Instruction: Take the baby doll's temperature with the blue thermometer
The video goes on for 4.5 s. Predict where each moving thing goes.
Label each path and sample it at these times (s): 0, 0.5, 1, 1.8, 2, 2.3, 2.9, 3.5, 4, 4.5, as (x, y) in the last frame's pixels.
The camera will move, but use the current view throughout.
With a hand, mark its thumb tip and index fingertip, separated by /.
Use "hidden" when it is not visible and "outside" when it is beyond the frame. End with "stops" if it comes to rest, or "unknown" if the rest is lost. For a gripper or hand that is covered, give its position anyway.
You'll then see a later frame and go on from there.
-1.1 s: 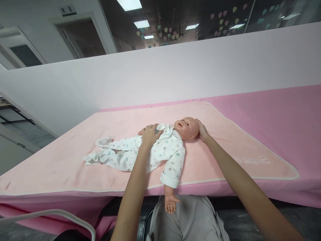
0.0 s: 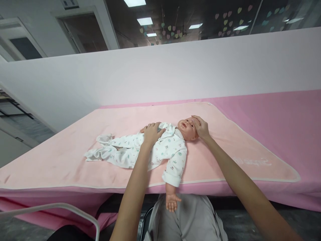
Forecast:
thermometer with blue end: hidden hidden hidden (168, 125) (175, 122) (172, 120) (171, 121) (171, 124) stops
left hand: (165, 129)/(161, 123) (162, 126)/(159, 121) (169, 131)/(168, 131) (163, 124)/(165, 125) (165, 126)/(167, 128) (162, 124)/(163, 125) (160, 124)/(161, 121) (159, 123)/(160, 128) (159, 124)/(159, 130) (160, 126)/(160, 130)
right hand: (193, 120)/(192, 117) (198, 118)/(191, 121) (207, 117)/(204, 116) (174, 122)/(171, 121) (188, 115)/(184, 113) (186, 118)/(184, 116) (185, 122)/(181, 119) (185, 123)/(182, 124) (186, 123)/(183, 127) (187, 123)/(183, 127)

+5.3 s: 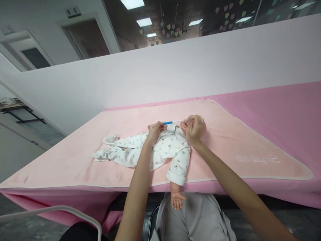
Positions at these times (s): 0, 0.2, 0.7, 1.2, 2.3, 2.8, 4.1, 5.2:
thermometer with blue end: (175, 122) (193, 118) (205, 155) (199, 153) hidden (197, 148) stops
left hand: (161, 122)/(167, 124) (172, 127)/(174, 129) (174, 130)/(175, 131) (173, 131)/(175, 131) (173, 130)/(174, 127) (174, 129)/(175, 128) (173, 132)/(176, 130) (167, 125)/(169, 127)
right hand: (193, 118)/(188, 120) (214, 120)/(209, 119) (215, 162)/(215, 163) (206, 161)/(205, 166) (175, 135)/(172, 129) (178, 135)/(173, 130) (178, 133)/(175, 132) (170, 138)/(164, 133)

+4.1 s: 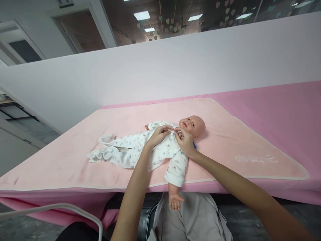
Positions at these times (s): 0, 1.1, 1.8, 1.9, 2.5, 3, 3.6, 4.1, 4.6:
left hand: (171, 132)/(175, 130) (165, 124)/(167, 126) (164, 123)/(168, 126) (164, 124)/(168, 127) (161, 140)/(162, 138) (161, 140)/(161, 138) (160, 140)/(161, 140) (160, 139)/(161, 140) (158, 138)/(160, 134)
right hand: (176, 133)/(174, 131) (168, 138)/(162, 133) (163, 138)/(161, 138) (163, 139)/(161, 139) (164, 137)/(161, 134) (164, 136)/(161, 136) (163, 137)/(161, 137) (163, 139)/(160, 137) (163, 140)/(159, 137)

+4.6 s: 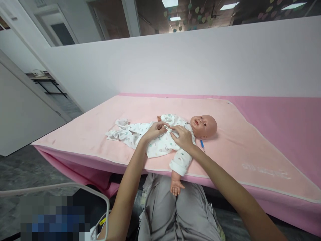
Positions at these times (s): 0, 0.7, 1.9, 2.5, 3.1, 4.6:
left hand: (168, 130)/(170, 127) (164, 126)/(165, 124) (162, 126)/(164, 124) (157, 139)/(160, 132) (159, 139)/(162, 131) (157, 138)/(160, 129)
right hand: (172, 133)/(169, 129) (173, 134)/(172, 133) (167, 134)/(164, 133) (161, 134)/(160, 134) (162, 134)/(161, 134) (163, 133)/(162, 133)

